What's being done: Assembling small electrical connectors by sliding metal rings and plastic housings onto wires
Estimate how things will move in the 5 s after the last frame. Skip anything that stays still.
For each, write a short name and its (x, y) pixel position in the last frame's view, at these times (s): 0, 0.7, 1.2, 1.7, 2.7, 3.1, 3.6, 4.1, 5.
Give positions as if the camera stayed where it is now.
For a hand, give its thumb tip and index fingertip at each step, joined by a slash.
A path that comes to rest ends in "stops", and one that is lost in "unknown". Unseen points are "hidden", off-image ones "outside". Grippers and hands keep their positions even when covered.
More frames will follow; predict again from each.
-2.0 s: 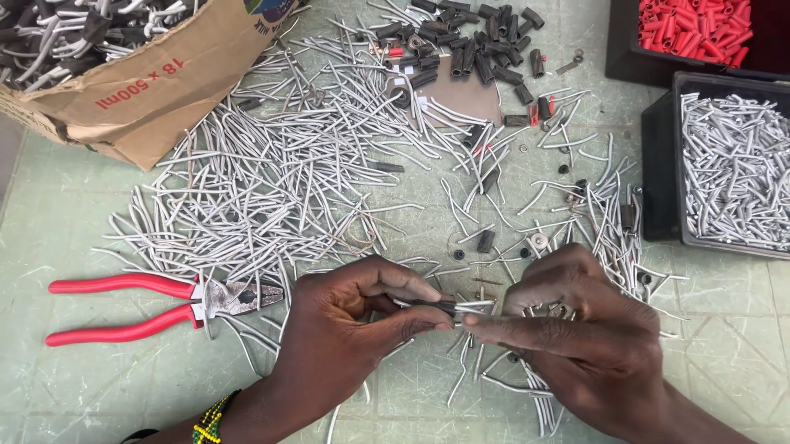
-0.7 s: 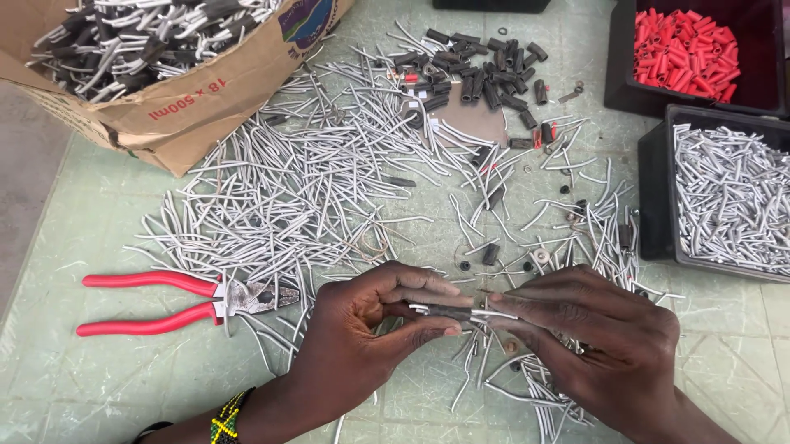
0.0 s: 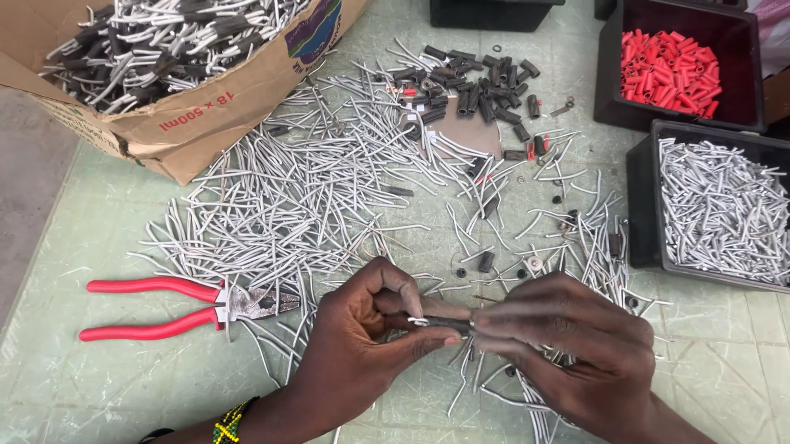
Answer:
black connector housing with white wires: (444, 323) (441, 318) (442, 314) (401, 261) hidden hidden hidden hidden hidden
short white wires: hidden hidden hidden hidden hidden hidden (504, 101) (598, 227) (561, 246)
left hand: (454, 343)/(413, 313) (450, 331)/(420, 303) (453, 326)/(430, 290) (431, 276)/(440, 257) (418, 135)/(438, 153) (434, 153)/(446, 145) (519, 130)/(503, 125) (569, 247)/(566, 258) (434, 147)/(455, 136)
right hand: (477, 349)/(480, 326) (488, 338)/(487, 324) (472, 339)/(476, 323) (523, 315)/(508, 287) (501, 311)/(479, 281) (499, 314)/(479, 284) (573, 277)/(577, 210) (596, 243)/(556, 197) (580, 263)/(526, 249)

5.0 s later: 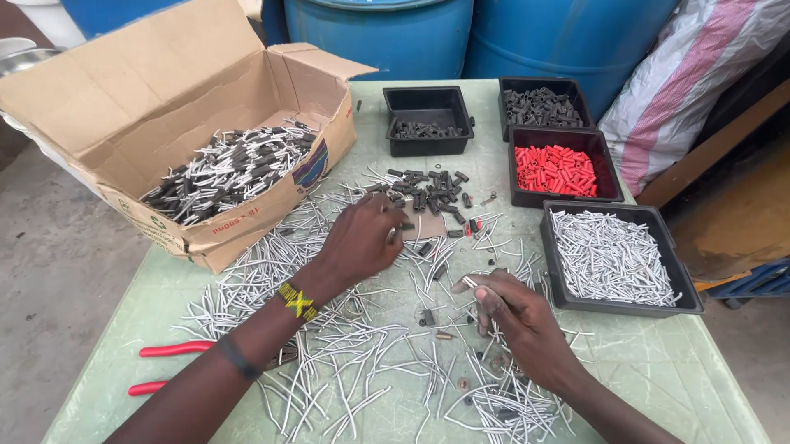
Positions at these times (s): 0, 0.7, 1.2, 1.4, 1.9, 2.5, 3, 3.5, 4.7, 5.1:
short white wires: (472, 284) (430, 326) (434, 332) (436, 336) (428, 320) (441, 320) (432, 319) (432, 318) (424, 326) (424, 331)
black plastic connector housing: (402, 227) (408, 326) (414, 323) (417, 327) (414, 318) (413, 323) (411, 322) (410, 319) (409, 323) (411, 329)
left hand: (392, 233)/(407, 225) (400, 337)/(412, 311) (407, 332)/(415, 313) (408, 332)/(413, 316) (405, 323)/(408, 308) (403, 326)/(405, 312) (414, 335)/(413, 311) (410, 339)/(409, 317) (408, 333)/(409, 323) (412, 338)/(415, 325)
right hand: (481, 292)/(453, 291) (445, 335)/(436, 320) (446, 341)/(436, 329) (458, 336)/(441, 330) (457, 327)/(437, 324) (445, 330)/(428, 300) (455, 326)/(448, 323) (457, 322)/(446, 307) (448, 334)/(441, 329) (442, 343)/(438, 333)

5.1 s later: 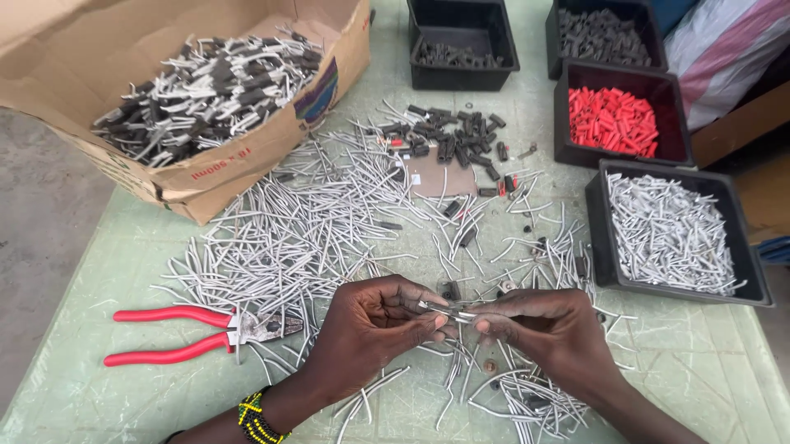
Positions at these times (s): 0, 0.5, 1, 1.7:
short white wires: (457, 313) (440, 290) (444, 305) (463, 298)
black plastic connector housing: (441, 310) (416, 288) (418, 298) (439, 298)
left hand: (445, 325)/(447, 307) (411, 290)/(419, 283) (415, 306)/(424, 293) (434, 310)/(439, 294)
right hand: (476, 328)/(470, 313) (446, 204)/(432, 199) (453, 196)/(446, 189) (513, 312)/(507, 306)

